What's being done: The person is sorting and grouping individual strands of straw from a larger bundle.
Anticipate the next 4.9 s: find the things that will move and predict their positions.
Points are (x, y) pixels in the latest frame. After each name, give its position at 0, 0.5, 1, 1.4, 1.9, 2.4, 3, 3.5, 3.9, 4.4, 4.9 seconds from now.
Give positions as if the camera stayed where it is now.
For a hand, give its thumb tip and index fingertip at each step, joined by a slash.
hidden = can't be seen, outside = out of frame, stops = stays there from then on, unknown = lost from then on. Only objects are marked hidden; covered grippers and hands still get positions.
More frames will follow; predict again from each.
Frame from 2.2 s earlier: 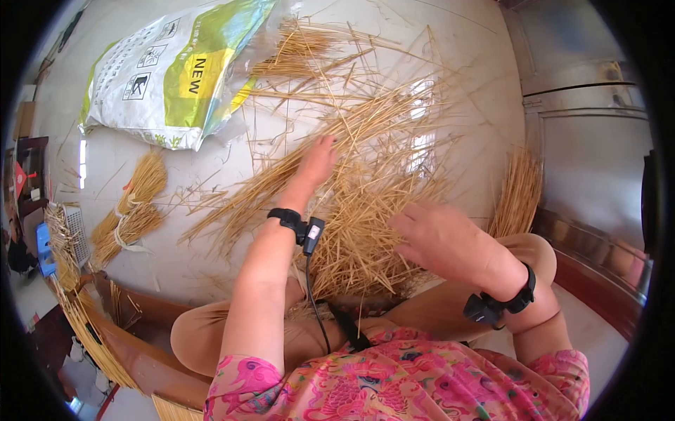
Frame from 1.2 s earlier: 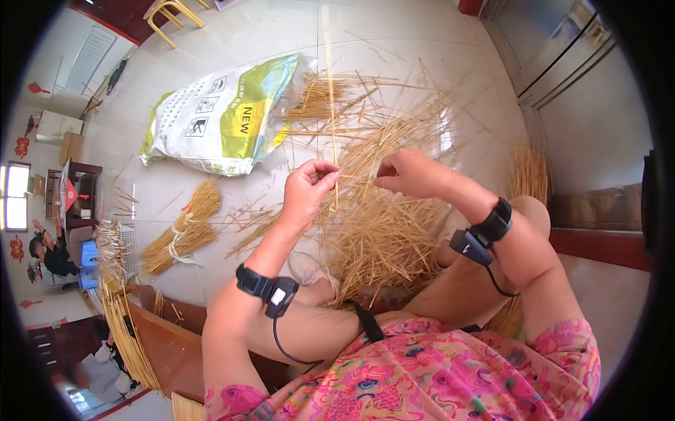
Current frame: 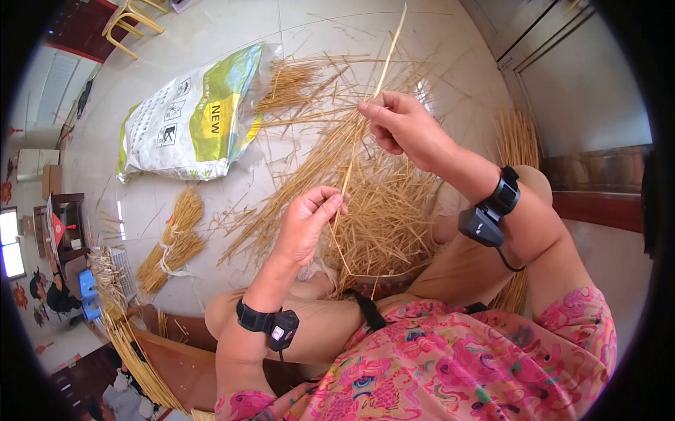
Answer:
long straw stalk: (365, 119) (375, 119) (385, 112) (392, 101) (383, 110) (385, 117) (363, 124) (353, 133) (341, 136) (330, 127) (352, 119)
left hand: (339, 197)/(345, 197) (346, 203)/(351, 202) (358, 225)/(358, 209) (342, 206)/(349, 201) (352, 217)/(353, 213) (355, 225)/(358, 226) (318, 198)/(307, 181) (349, 196)/(355, 188) (331, 187)/(334, 191) (324, 192)/(325, 196) (324, 188)/(323, 181)
right hand: (364, 104)/(375, 121) (371, 84)/(375, 109) (386, 65)/(387, 90) (400, 53)/(399, 77) (392, 64)/(389, 90) (382, 74)/(386, 101) (354, 115)/(361, 143) (344, 142)/(346, 163) (345, 148)/(349, 155) (399, 63)/(393, 66) (353, 113)/(355, 124)

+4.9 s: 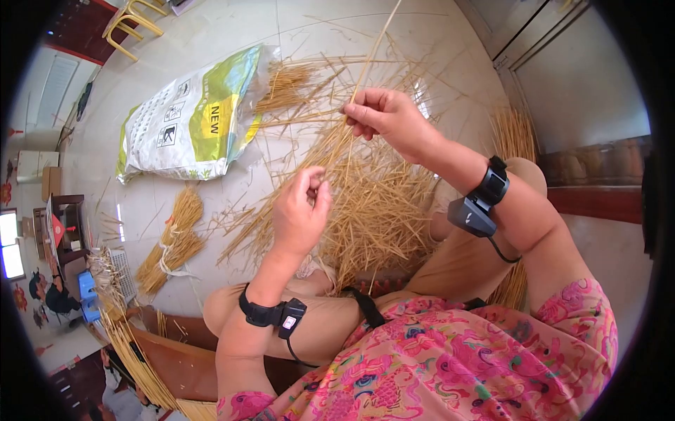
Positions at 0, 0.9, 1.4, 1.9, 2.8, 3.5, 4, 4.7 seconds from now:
long straw stalk: (347, 114) (339, 127) (341, 128) (340, 119) (348, 120) (347, 109) (339, 78) (233, 148)
left hand: (321, 181)/(319, 175) (318, 171)/(321, 164) (323, 170)/(330, 167) (323, 176)/(336, 184) (326, 179)/(337, 193) (325, 175)/(333, 180) (266, 148)/(252, 136) (264, 152)/(281, 157)
right hand: (347, 108)/(349, 119) (342, 128)/(340, 141) (347, 130)/(339, 135) (369, 89)/(365, 100) (350, 123)/(351, 125) (350, 101)/(351, 104) (377, 78)/(373, 79) (338, 156)/(341, 165)

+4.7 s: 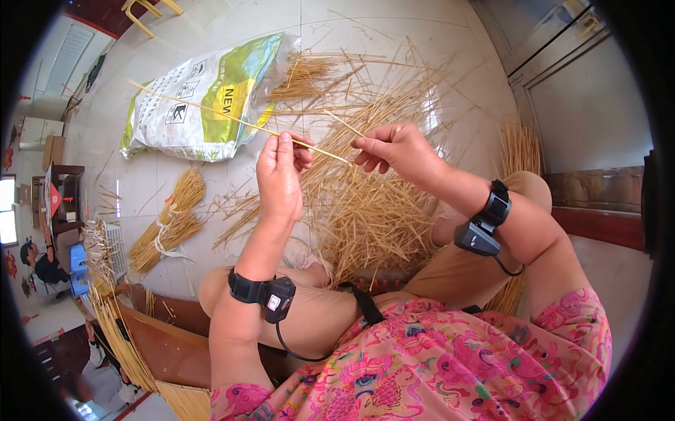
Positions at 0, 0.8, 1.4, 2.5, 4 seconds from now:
long straw stalk: (253, 126) (383, 97) (362, 117) stops
left hand: (284, 133)/(301, 141) (371, 219)/(369, 220) (357, 162)/(365, 164) (345, 157)/(354, 174) (337, 156)/(341, 159)
right hand: (358, 147)/(359, 156) (385, 83)/(383, 90) (367, 112)/(362, 118) (373, 110)/(367, 113) (386, 86)/(377, 92)

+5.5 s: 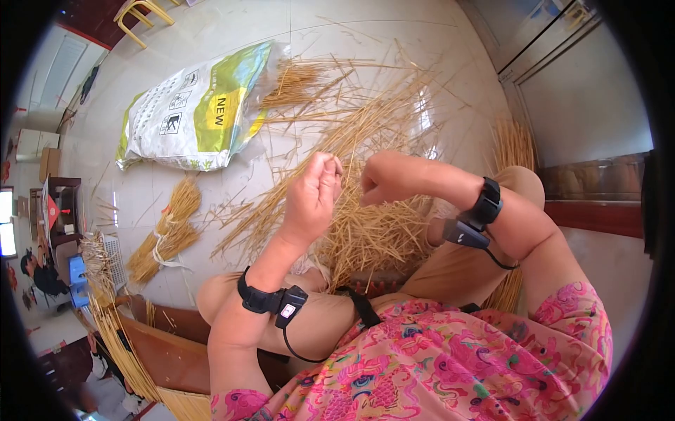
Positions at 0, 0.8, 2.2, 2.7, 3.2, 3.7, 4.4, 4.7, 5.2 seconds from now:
right hand: (374, 197)/(372, 190) (347, 136)/(345, 139) (344, 155)/(345, 159) (341, 146)/(340, 146) (345, 138)/(341, 143) (357, 178)/(360, 172) (350, 135)/(346, 139) stops

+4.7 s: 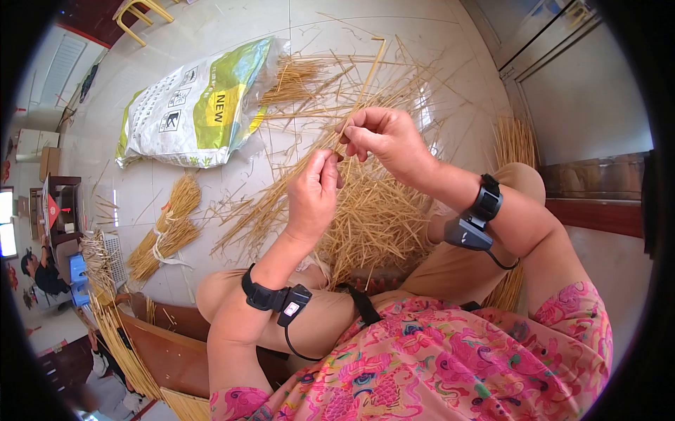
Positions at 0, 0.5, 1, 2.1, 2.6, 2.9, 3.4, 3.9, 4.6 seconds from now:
long straw stalk: (341, 137) (344, 140) (341, 140) (341, 140) (345, 144) (348, 144) (339, 140) (365, 103) hidden
left hand: (333, 157)/(336, 158) (341, 163)/(344, 163) (335, 161)/(337, 159) (338, 160)/(347, 172) (341, 161)/(353, 176) (342, 164)/(356, 180) (334, 161)/(346, 177) (349, 162)/(338, 141) (298, 162)/(279, 142)
right hand: (349, 130)/(343, 136) (351, 134)/(346, 136) (350, 130)/(345, 132) (346, 135)/(343, 138) (350, 134)/(348, 139) (351, 137)/(348, 145) (355, 173)/(351, 168) (385, 71)/(377, 78) (547, 254)/(546, 255)

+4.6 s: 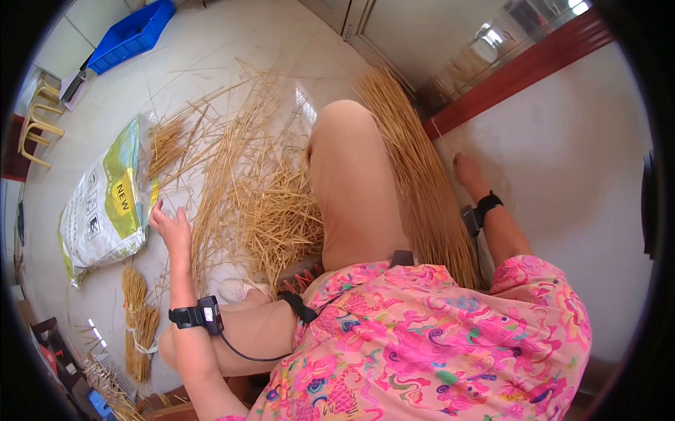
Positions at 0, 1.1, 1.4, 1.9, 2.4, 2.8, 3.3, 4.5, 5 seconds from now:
long straw stalk: hidden hidden hidden hidden (183, 238) (122, 282) (95, 216) (180, 152) (183, 163)
left hand: (178, 209)/(158, 201) (220, 255)/(219, 253) (204, 263)/(203, 262) (189, 253)/(186, 250) (179, 254)/(180, 252) (118, 296)/(118, 288) (115, 243)/(120, 229) (199, 200)/(209, 198) (204, 199)/(209, 196)
right hand: (457, 162)/(457, 163) (193, 193)/(196, 191) (200, 195)/(202, 189) (206, 184)/(206, 175) (208, 177)/(210, 167) (217, 169)/(218, 159) (171, 187)/(177, 189) (174, 157)/(186, 169) (173, 165)/(188, 173)

